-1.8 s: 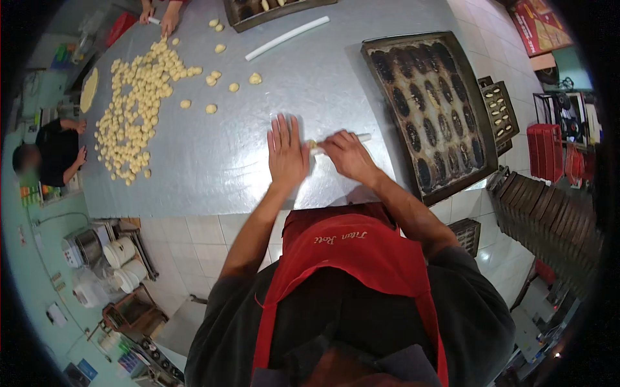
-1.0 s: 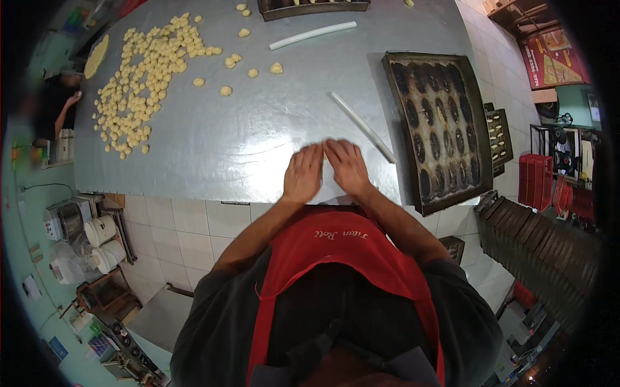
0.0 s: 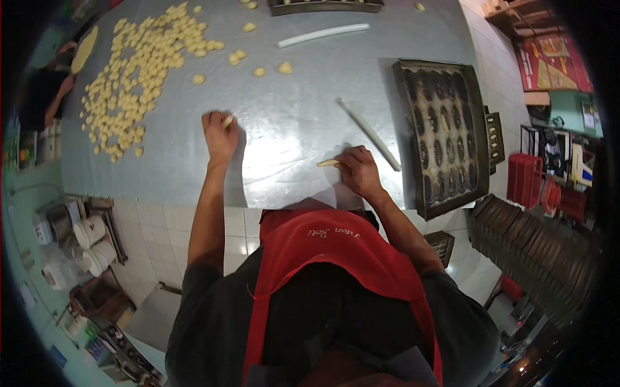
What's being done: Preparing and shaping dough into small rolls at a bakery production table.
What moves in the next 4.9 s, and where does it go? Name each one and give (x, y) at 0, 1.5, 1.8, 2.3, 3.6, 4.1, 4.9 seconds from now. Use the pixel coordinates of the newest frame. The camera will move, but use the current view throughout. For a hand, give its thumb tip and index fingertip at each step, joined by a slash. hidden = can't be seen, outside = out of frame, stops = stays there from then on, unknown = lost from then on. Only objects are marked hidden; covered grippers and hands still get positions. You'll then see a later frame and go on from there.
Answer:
white rolling pin: (370, 134) (375, 123) (397, 100) (397, 100) (377, 140) (345, 145) (400, 103)
yellow dough piece: (329, 163) (410, 83) stops
yellow dough piece: (228, 121) (335, 142) (335, 149) hidden (427, 83) stops
yellow dough piece: (259, 72) (259, 72) (259, 72) (259, 72) (335, 140) (331, 133) (328, 142)
left hand: (232, 119)/(227, 111) (335, 163)/(337, 144) (331, 175)/(334, 158) (256, 88)/(249, 80) (330, 159)/(333, 135) (327, 161)/(325, 134) (280, 101)/(275, 84)
right hand: (341, 162)/(340, 153) (360, 139)/(361, 123) (346, 160)/(340, 151) (313, 149)/(322, 119) (362, 135)/(364, 123) (346, 147)/(347, 134) (305, 148)/(315, 119)

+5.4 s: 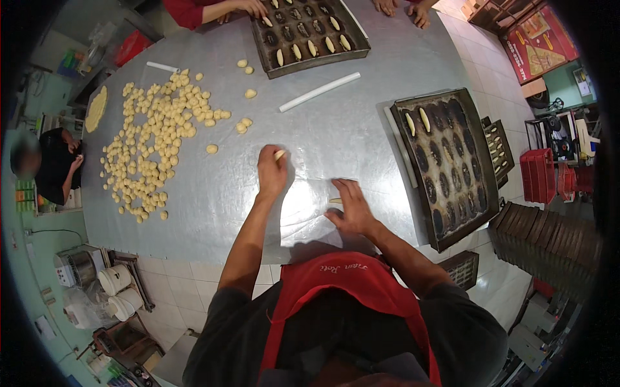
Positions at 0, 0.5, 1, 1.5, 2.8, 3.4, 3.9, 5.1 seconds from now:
white rolling pin: (402, 146) (402, 146) (402, 146) (402, 146) (402, 146) (402, 146) (402, 146) (366, 203)
yellow dough piece: (424, 120) (424, 120) (421, 115) (352, 191) (356, 197) (363, 198) (367, 198) (424, 119)
yellow dough piece: (337, 201) (467, 100) (437, 113) stops
yellow dough piece: (279, 155) (278, 205) (322, 194) (313, 196) stops
yellow dough piece: (211, 149) (211, 149) (211, 149) (211, 149) (211, 149) (211, 149) (212, 153) (358, 197)
left hand: (285, 154)/(281, 147) (284, 203)/(282, 199) (324, 195)/(319, 186) (351, 193)/(345, 178) (324, 199)/(320, 188) (307, 182)/(311, 165) (216, 154)/(212, 147) (353, 196)/(349, 168)
right hand: (330, 203)/(334, 179) (450, 111)/(456, 108) (422, 118)/(428, 114) (357, 198)/(357, 184) (355, 206)/(352, 196) (350, 201)/(364, 173) (363, 202)/(370, 180) (370, 201)/(367, 186)

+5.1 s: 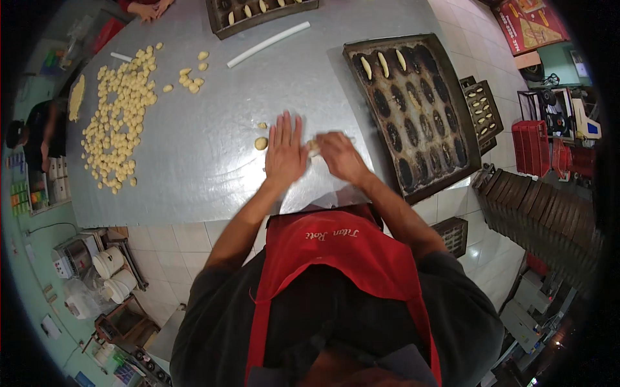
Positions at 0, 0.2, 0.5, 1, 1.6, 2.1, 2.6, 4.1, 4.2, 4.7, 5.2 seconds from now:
white rolling pin: (318, 150) (309, 145) (327, 126) (365, 107) (365, 107) (365, 107) (365, 107) (311, 139) (315, 158) (347, 108) (347, 108)
yellow dough piece: (261, 143) (261, 143) (261, 143) (261, 143) (262, 151) (254, 168) (278, 155) (300, 146) (300, 146) (303, 159) hidden
yellow dough piece: (312, 146) (312, 146) (311, 149) (310, 155) (310, 162) (450, 51) (416, 59) stops
left hand: (307, 145)/(299, 116) (303, 134)/(293, 106) (316, 178)/(314, 156) (304, 173)/(304, 157) (262, 156)/(261, 147) (259, 164)/(256, 161) (272, 144)/(280, 151) (290, 132)/(282, 106) (296, 160)/(291, 135) (303, 168)/(300, 148) (228, 151)/(223, 145)
right hand: (326, 151)/(322, 135) (319, 142)/(323, 122) (336, 148)/(336, 132) (311, 145)/(309, 134) (307, 169)/(309, 149) (433, 55)/(441, 53) (284, 154)/(281, 146) (308, 145)/(309, 123) (313, 164)/(316, 143) (316, 163)/(307, 145) (290, 176)/(291, 149)

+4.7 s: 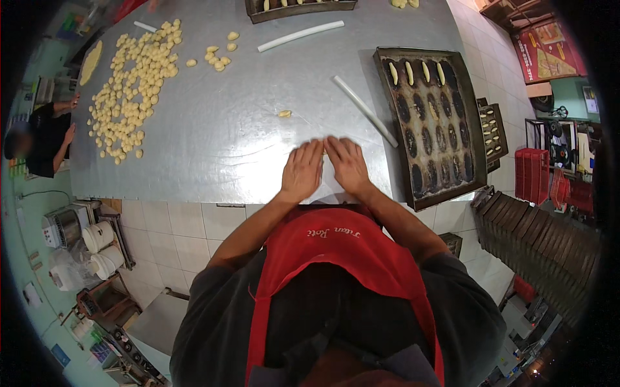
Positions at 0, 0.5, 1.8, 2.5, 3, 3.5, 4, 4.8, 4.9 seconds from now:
white rolling pin: (365, 110) (365, 110) (365, 110) (365, 110) (365, 110) (365, 110) (367, 114) (364, 123) (382, 108)
yellow dough piece: (324, 151) hidden (448, 69) (451, 75) (451, 75) (444, 70) (451, 73) stops
yellow dough piece: (209, 56) (209, 56) (220, 186) (240, 172) (245, 173) (242, 177) (324, 143) (323, 146) (323, 154)
left hand: (320, 161)/(319, 141) (245, 133)/(241, 127) (212, 188)/(210, 181) (232, 176)/(231, 169) (236, 177)/(235, 170) (233, 179)/(231, 172) (319, 161)/(321, 147) (325, 163)/(322, 142) (321, 150)/(316, 128)
right hand: (334, 158)/(327, 138) (305, 167)/(310, 140) (441, 73)/(446, 74) (419, 70)/(423, 68) (399, 78)/(398, 69) (443, 77)/(449, 74) (362, 121)/(367, 108) (344, 138)/(342, 123) (332, 148)/(327, 129)

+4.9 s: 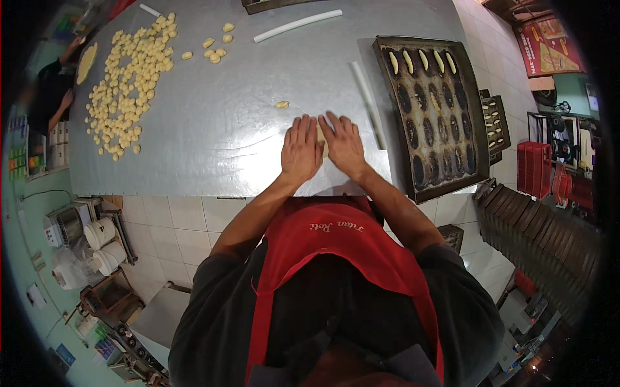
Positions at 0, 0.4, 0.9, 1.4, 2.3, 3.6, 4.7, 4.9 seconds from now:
white rolling pin: (369, 104) (369, 104) (369, 104) (369, 104) (334, 126) (365, 115) stops
yellow dough piece: (322, 145) (315, 148) (308, 152) (443, 87) (406, 96) stops
yellow dough piece: (208, 53) (208, 53) (209, 54) (220, 132) (325, 133) (330, 138) (322, 148) (320, 150)
left hand: (320, 141)/(314, 119) (299, 152)/(301, 141) (216, 55)/(209, 56) (224, 132)/(221, 126) (317, 111)/(310, 83) (323, 147)/(322, 122) (198, 61)/(194, 55) (195, 58)/(195, 53)
right hand: (331, 139)/(325, 120) (305, 126)/(307, 106) (304, 153)/(309, 131) (431, 96)/(442, 91) (333, 123)/(332, 104) (335, 137)/(331, 119) (303, 134)/(316, 107) (329, 160)/(329, 141)

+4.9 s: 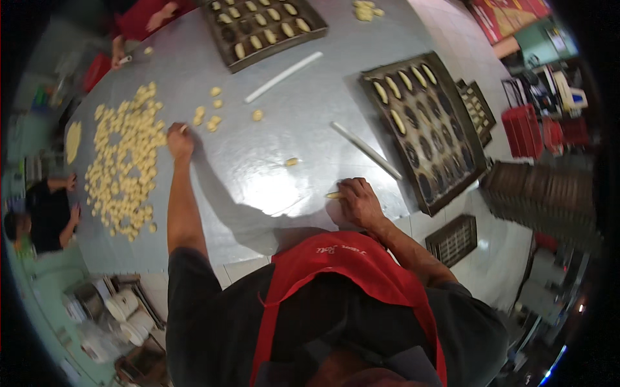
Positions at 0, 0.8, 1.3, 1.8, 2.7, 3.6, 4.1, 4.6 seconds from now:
white rolling pin: (366, 150) (365, 146) (338, 167) (384, 145) (384, 145) (384, 145) (387, 140) (339, 189)
yellow dough piece: (335, 195) (412, 116) stops
yellow dough piece: (183, 129) (334, 176) (331, 175) (339, 176) hidden (428, 113) stops
yellow dough piece: (197, 121) (197, 121) (197, 121) (197, 121) (197, 121) (262, 211) (332, 184) (332, 185)
left hand: (186, 127)/(184, 122) (334, 179)/(323, 160) (313, 148)/(306, 123) (338, 183)/(334, 164) (198, 125)/(189, 123) (256, 209)/(253, 203) (336, 203)/(335, 182) (329, 190)/(322, 165)
right hand: (344, 201)/(340, 184) (367, 152)/(371, 139) (339, 157)/(338, 140) (354, 169)/(351, 153) (313, 167)/(321, 140) (426, 122)/(429, 113) (375, 162)/(386, 140) (347, 185)/(342, 170)

